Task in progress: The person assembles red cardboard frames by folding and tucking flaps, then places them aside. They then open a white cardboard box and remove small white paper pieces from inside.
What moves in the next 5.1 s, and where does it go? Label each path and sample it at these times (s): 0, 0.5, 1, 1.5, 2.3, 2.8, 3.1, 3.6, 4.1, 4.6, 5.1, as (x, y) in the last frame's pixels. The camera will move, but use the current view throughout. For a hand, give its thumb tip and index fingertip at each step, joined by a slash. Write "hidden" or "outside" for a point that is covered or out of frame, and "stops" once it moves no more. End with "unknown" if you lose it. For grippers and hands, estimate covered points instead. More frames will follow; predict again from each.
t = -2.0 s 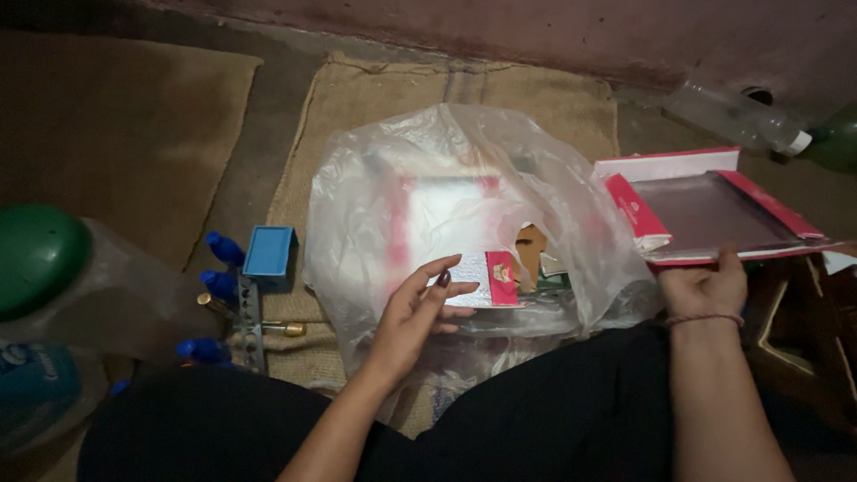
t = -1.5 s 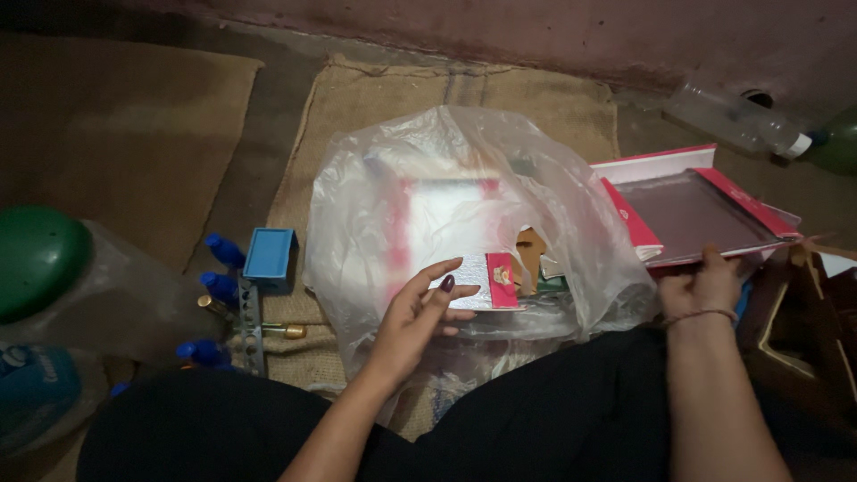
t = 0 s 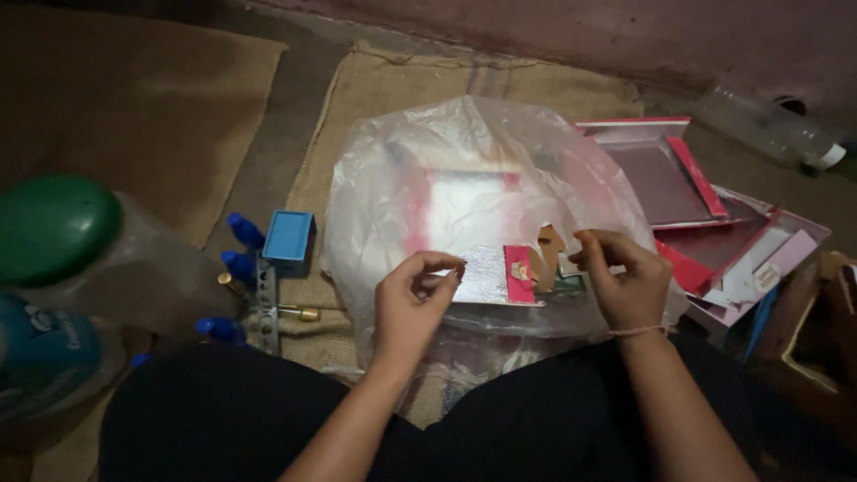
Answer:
red and cream foil-lined cardboard tray: (471, 236) (471, 236) (471, 236) (471, 236) (471, 236) (463, 239) (463, 238) (480, 252) (471, 274) (484, 292) (468, 331)
left hand: (453, 273)/(457, 266) (457, 275)/(460, 285) (464, 280)/(465, 271) (467, 287)/(472, 276) (438, 283)/(436, 239) (418, 291)/(413, 241) (420, 291)/(411, 247) (463, 291)/(429, 250) (443, 285)/(417, 265) (447, 304)/(421, 258) (424, 326)/(422, 270)
right hand: (582, 235)/(580, 231) (549, 259)/(548, 253) (524, 267)/(527, 264) (524, 267)/(526, 263) (520, 268)/(526, 255) (513, 290)/(527, 260) (527, 288)/(526, 264) (555, 279)/(553, 278) (549, 302)/(539, 317) (557, 262)/(537, 281) (566, 262)/(548, 274)

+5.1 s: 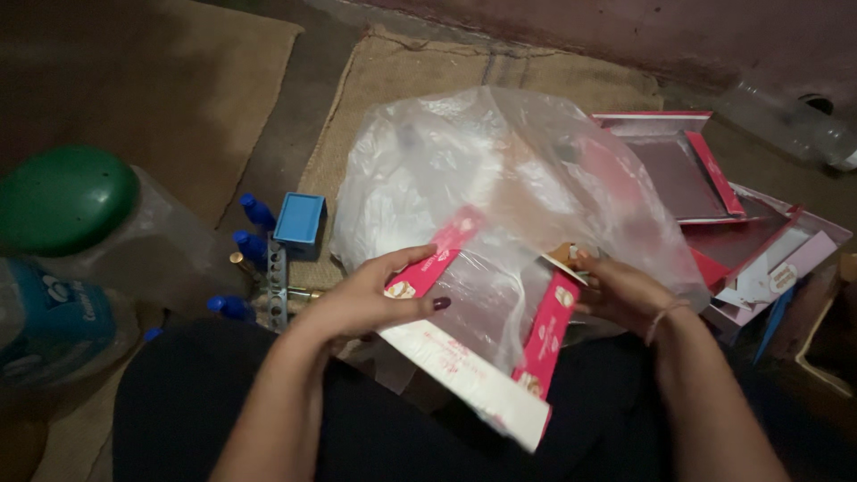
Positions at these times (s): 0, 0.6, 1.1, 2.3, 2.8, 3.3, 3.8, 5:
red and cream foil-lined cardboard tray: (479, 319) (537, 368) (562, 389) (528, 271) (515, 244) (505, 240) (513, 237) (509, 233)
left hand: (438, 311)/(437, 255) (449, 337)/(465, 252) (466, 335)/(486, 263) (440, 249)/(453, 254) (428, 241)/(435, 242) (433, 240)/(431, 236) (462, 268)/(452, 244) (454, 260)/(445, 236)
right hand: (582, 253)/(562, 265) (599, 265)/(576, 267) (652, 310)/(600, 262) (636, 240)/(599, 237) (605, 246)/(579, 254) (583, 247)/(570, 234) (573, 237)/(580, 235) (559, 257)/(564, 220)

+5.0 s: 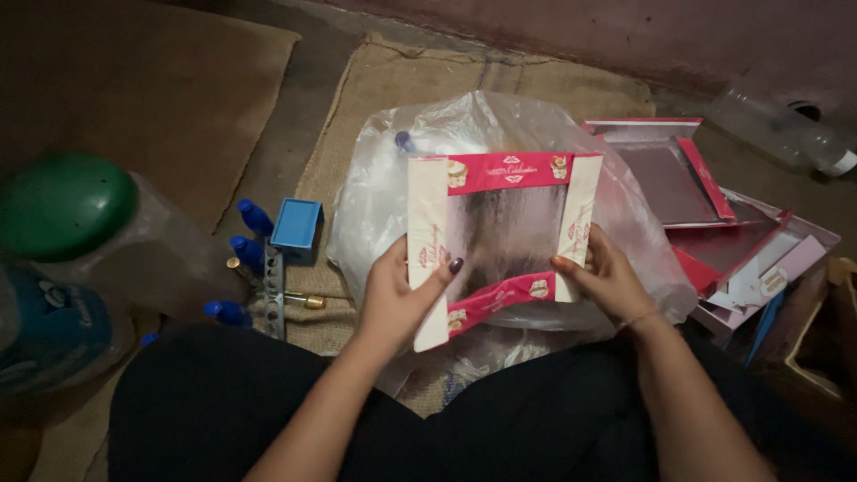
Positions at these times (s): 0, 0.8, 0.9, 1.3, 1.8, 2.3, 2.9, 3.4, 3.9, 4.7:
red and cream foil-lined cardboard tray: (505, 238) (494, 234) (493, 235) (492, 235) (495, 240) (497, 243) (519, 214) (702, 128) (741, 173) (711, 211)
left hand: (451, 264)/(442, 241) (437, 258)/(414, 239) (438, 259)/(413, 241) (435, 262)/(412, 241) (413, 233)/(423, 239) (415, 242)/(425, 251) (380, 226)/(418, 232) (392, 223)/(425, 230) (400, 226)/(430, 232) (417, 233)/(441, 240)
right hand: (554, 262)/(560, 225) (575, 271)/(564, 236) (577, 269)/(567, 241) (572, 265)/(560, 238) (583, 252)/(567, 240) (580, 256)/(566, 245) (604, 247)/(589, 233) (742, 228)/(724, 219) (775, 245)/(764, 227) (711, 248)/(720, 235)

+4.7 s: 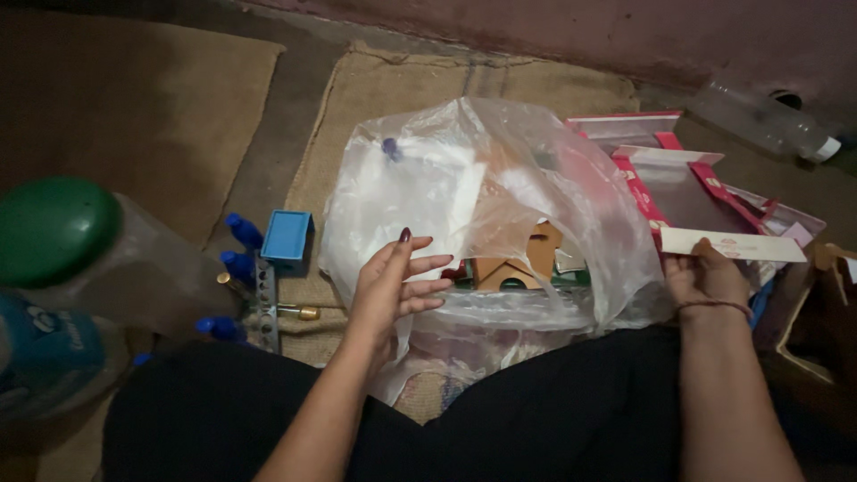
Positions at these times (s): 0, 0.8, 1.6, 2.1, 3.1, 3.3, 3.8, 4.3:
red and cream foil-lined cardboard tray: (696, 204) (670, 192) stops
white cardboard box with holes: (418, 209) (418, 209) (418, 209) (420, 206) (432, 214) (434, 218) stops
left hand: (405, 237)/(430, 243) (454, 283)/(460, 292) (434, 296)/(424, 236) (426, 296)/(414, 235) (428, 290)/(415, 231) (430, 289)/(415, 233) (427, 283)/(408, 233) (426, 280)/(408, 227)
right hand: (698, 240)/(707, 226) (684, 226)/(702, 212) (487, 292)/(487, 282) (470, 310)/(455, 267) (495, 272)/(491, 263) (495, 282)/(498, 278) (485, 266)/(490, 266) (492, 248)/(495, 257)

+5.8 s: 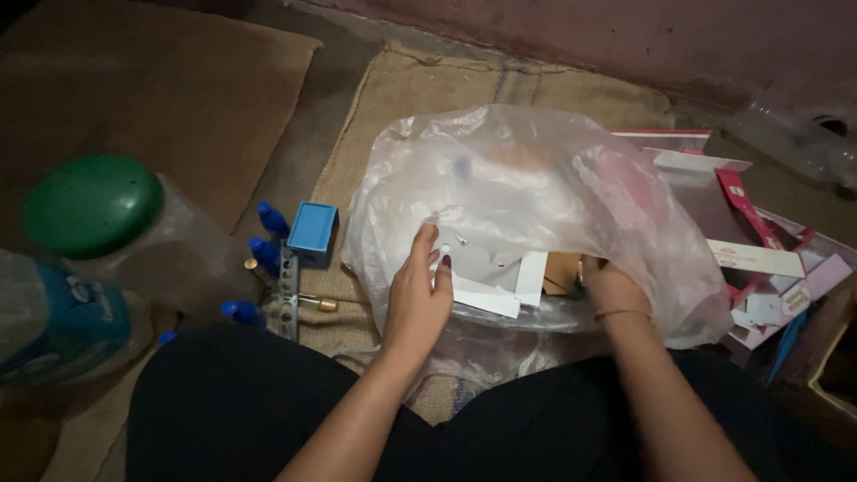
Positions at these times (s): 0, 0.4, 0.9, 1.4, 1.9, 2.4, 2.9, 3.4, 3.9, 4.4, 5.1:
white cardboard box with holes: (485, 241) (483, 241) (487, 241) (513, 264) (512, 316) (517, 358) (547, 375) (553, 392) (587, 411) (583, 400) (573, 279)
small dark blue spool: (461, 167) (461, 167) (461, 167) (461, 167) (461, 167) (461, 167) (461, 167) (459, 292) hidden hidden hidden
left hand: (442, 266)/(428, 221) (443, 264)/(428, 219) (445, 262)/(428, 217) (445, 261)/(426, 225) (444, 280)/(423, 236) (455, 317)/(460, 269) (489, 321)/(486, 283) (475, 300)/(470, 278) (496, 297)/(504, 304) (497, 315)/(510, 297) (452, 253)/(468, 233)
right hand: (589, 249)/(604, 245) (579, 257)/(596, 267) (535, 280)/(535, 284) (595, 284)/(589, 289) (584, 334)/(570, 331) (580, 308)/(575, 320) (590, 318)/(572, 294) (587, 325)/(569, 305) (609, 317)/(590, 291) (625, 295)/(595, 278) (706, 231)/(644, 209)

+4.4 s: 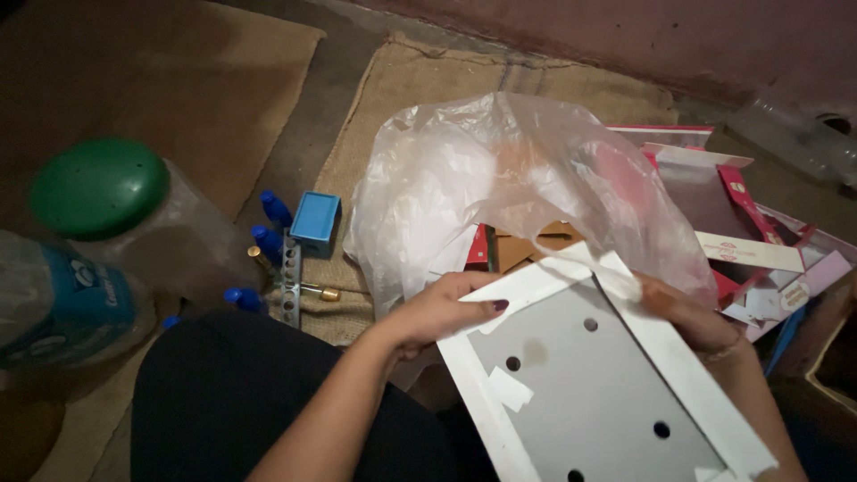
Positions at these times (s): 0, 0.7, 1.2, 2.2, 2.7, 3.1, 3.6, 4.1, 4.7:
white cardboard box with holes: (587, 395) (580, 274) (555, 266) (554, 261) (557, 258) (551, 254) (553, 257) (533, 253) (533, 258)
small white paper slip: (509, 388) (509, 388) (509, 388) (509, 388) hidden hidden hidden (527, 260) (518, 265)
left hand: (502, 309)/(515, 291) (458, 245)/(474, 226) (439, 236)/(458, 235) (443, 249)/(459, 243) (453, 255)/(469, 249) (453, 256)/(468, 248) (457, 258)/(474, 252) (429, 248)/(447, 243) (429, 250)/(449, 249)
right hand: (631, 292)/(599, 274) (717, 227)/(653, 205) (686, 233)/(639, 228) (574, 257)/(588, 245) (480, 305)/(492, 296) (491, 304)/(500, 289) (490, 307)/(498, 293) (547, 282)/(548, 275) (544, 281)/(545, 268)

